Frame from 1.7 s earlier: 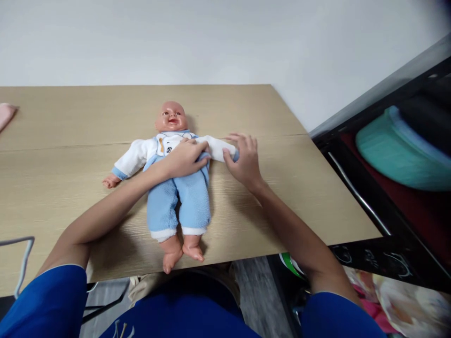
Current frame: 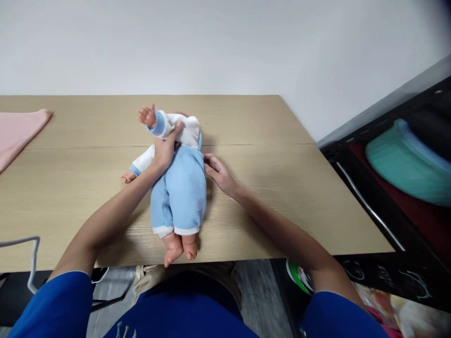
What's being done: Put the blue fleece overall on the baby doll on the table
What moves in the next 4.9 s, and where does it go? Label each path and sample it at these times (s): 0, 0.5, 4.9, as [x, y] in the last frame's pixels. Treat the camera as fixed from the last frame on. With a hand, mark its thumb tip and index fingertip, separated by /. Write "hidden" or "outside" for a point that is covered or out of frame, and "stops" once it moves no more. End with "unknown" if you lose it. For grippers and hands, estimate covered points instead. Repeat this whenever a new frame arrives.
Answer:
baby doll in white outfit: [179, 161] [163, 160] [189, 170]
blue fleece overall: [180, 186] [167, 186] [188, 186]
left hand: [182, 123]/[182, 121] [144, 119]/[160, 117] [174, 150]/[172, 151]
right hand: [201, 166]/[198, 162] [174, 156]/[178, 146] [220, 159]/[215, 162]

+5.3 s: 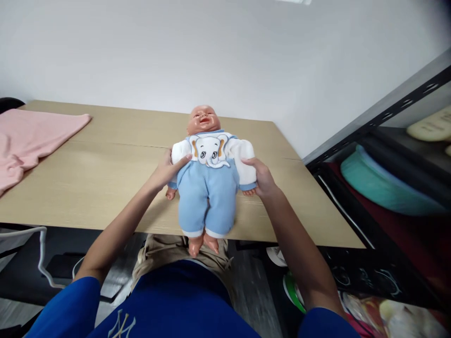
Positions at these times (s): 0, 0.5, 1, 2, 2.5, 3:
baby doll in white outfit: [209, 167] [214, 274] [170, 284] [178, 291] [171, 286] [172, 275]
blue fleece overall: [208, 186] [239, 333] [210, 265] [206, 274] [210, 289] [208, 273]
right hand: [240, 159]/[235, 172] [264, 309]/[248, 238] [186, 311]/[188, 298] [219, 325]/[224, 314] [192, 261]/[182, 249] [168, 242]/[168, 243]

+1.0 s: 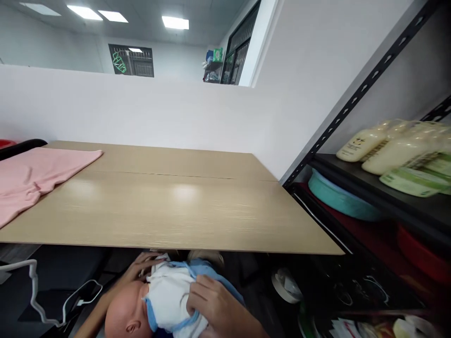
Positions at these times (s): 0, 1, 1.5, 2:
baby doll in white outfit: [169, 299] [177, 305] [171, 300] [170, 302]
blue fleece overall: [208, 277] [205, 286] [208, 301] [208, 299]
left hand: [158, 242]/[159, 232] [161, 322]/[170, 306] [163, 277]/[175, 274] [168, 270]/[158, 277]
right hand: [185, 335]/[187, 320] outside/[225, 335] [190, 273]/[181, 264] [166, 266]/[166, 266]

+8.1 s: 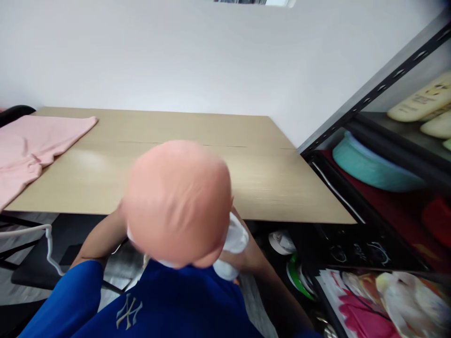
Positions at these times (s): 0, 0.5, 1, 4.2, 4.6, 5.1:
baby doll in white outfit: [189, 214] [199, 187] [195, 174] [194, 154] stops
blue fleece overall: hidden [221, 219] [221, 219] [221, 219] [211, 230] [213, 238]
right hand: [208, 255]/[210, 203] [213, 182]/[211, 174] [210, 159]/[209, 163] [228, 230]/[227, 228] [209, 234]/[209, 227] [235, 230]/[232, 225]

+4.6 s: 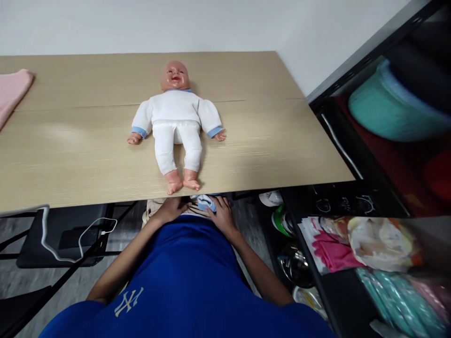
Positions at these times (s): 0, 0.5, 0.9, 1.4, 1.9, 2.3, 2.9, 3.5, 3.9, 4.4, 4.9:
blue fleece overall: [204, 204] [206, 209] [193, 215] [189, 221] [179, 204] [190, 202] [188, 196] [186, 192] [185, 186] [187, 172] [189, 177]
left hand: [193, 203]/[192, 199] [195, 196]/[190, 190] [171, 223]/[163, 224] [177, 215]/[179, 199] [169, 218]/[155, 204] [162, 203]/[164, 198] [169, 196]/[173, 192] [159, 196]/[164, 201] [173, 185]/[169, 177] [172, 162]/[167, 160] [171, 169]/[167, 170]
right hand: [202, 207]/[202, 200] [228, 199]/[225, 193] [212, 219]/[215, 217] [193, 186]/[192, 179] [188, 202]/[180, 188] [198, 179]/[192, 176] [191, 197]/[180, 177] [190, 211]/[177, 188] [178, 184]/[182, 184] [185, 164]/[187, 161] [179, 169]/[187, 169]

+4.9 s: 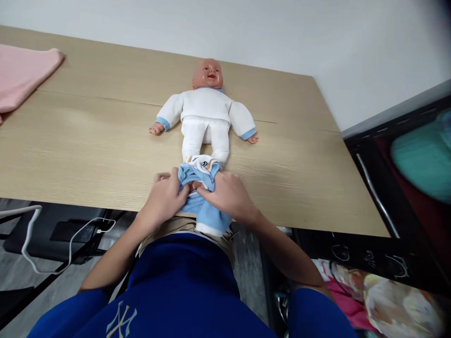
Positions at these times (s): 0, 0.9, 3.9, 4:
blue fleece overall: [204, 192] [200, 181] [223, 165] [221, 166]
left hand: [189, 182]/[183, 182] [178, 174]/[180, 165] [218, 165]/[210, 162] unknown
right hand: [198, 184]/[205, 184] [202, 177]/[199, 167] [248, 162]/[247, 180] [252, 173]/[241, 181]

